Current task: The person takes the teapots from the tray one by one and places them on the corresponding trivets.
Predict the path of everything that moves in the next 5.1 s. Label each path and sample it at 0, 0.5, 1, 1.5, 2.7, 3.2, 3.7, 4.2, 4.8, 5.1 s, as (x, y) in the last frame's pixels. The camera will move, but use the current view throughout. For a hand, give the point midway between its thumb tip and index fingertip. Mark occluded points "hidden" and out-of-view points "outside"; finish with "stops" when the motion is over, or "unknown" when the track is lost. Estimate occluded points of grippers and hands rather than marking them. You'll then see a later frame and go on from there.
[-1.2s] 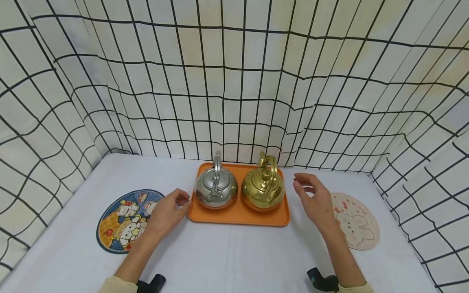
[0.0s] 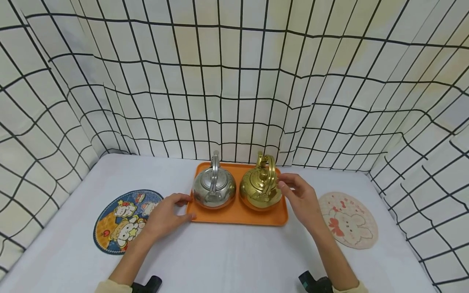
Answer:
gold teapot: (261, 186) (261, 186) (261, 187) (261, 187) (270, 188) (274, 188) (279, 190) (287, 191) (294, 192) (299, 193)
right hand: (269, 179) (263, 179) (261, 177) (261, 179) (270, 178) (274, 179) (280, 180) (286, 180) (295, 182) (301, 182)

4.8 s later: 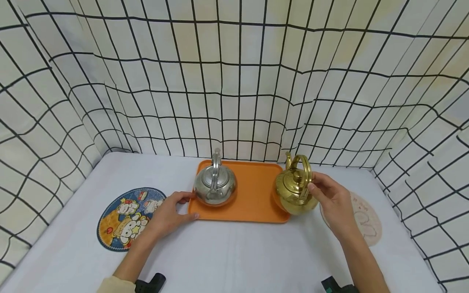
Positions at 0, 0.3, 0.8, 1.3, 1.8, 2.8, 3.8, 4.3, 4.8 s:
gold teapot: (296, 190) (300, 190) (306, 190) (314, 193) (324, 193) (340, 198) (354, 205) (358, 208) (357, 208)
right hand: (297, 179) (302, 179) (308, 180) (318, 182) (328, 183) (348, 188) (365, 192) (370, 195) (371, 196)

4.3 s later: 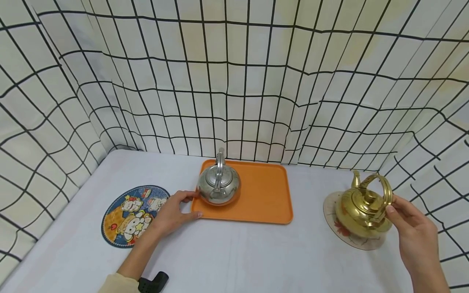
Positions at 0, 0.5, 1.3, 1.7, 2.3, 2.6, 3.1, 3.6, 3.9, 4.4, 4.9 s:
right hand: (375, 198) (376, 199) (378, 203) (379, 203) (384, 206) (380, 204) (381, 202) (387, 192) (378, 191) (362, 192) (344, 193)

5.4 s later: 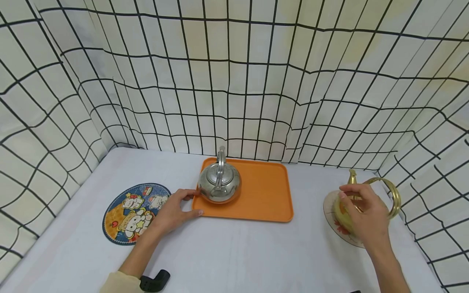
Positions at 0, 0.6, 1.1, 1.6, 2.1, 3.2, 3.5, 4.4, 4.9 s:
right hand: (330, 191) (317, 193) (313, 192) (307, 193) (301, 195) (287, 198) (286, 199) (279, 206) (278, 211)

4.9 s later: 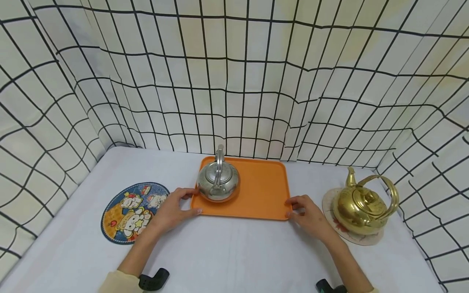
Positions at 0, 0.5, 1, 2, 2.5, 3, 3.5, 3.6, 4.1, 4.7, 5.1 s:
left hand: (192, 200) (191, 200) (182, 190) (188, 172) (193, 169) (199, 170) (205, 172) (206, 172) (210, 173) stops

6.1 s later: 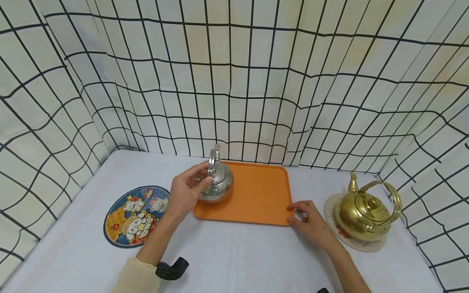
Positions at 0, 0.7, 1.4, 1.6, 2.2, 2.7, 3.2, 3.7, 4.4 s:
silver teapot: (213, 180) (206, 180) (197, 182) (193, 182) (185, 183) (179, 186) (174, 189) (168, 191) (161, 193)
left hand: (204, 171) (197, 171) (185, 169) (181, 168) (171, 169) (165, 172) (158, 175) (153, 177) (144, 177)

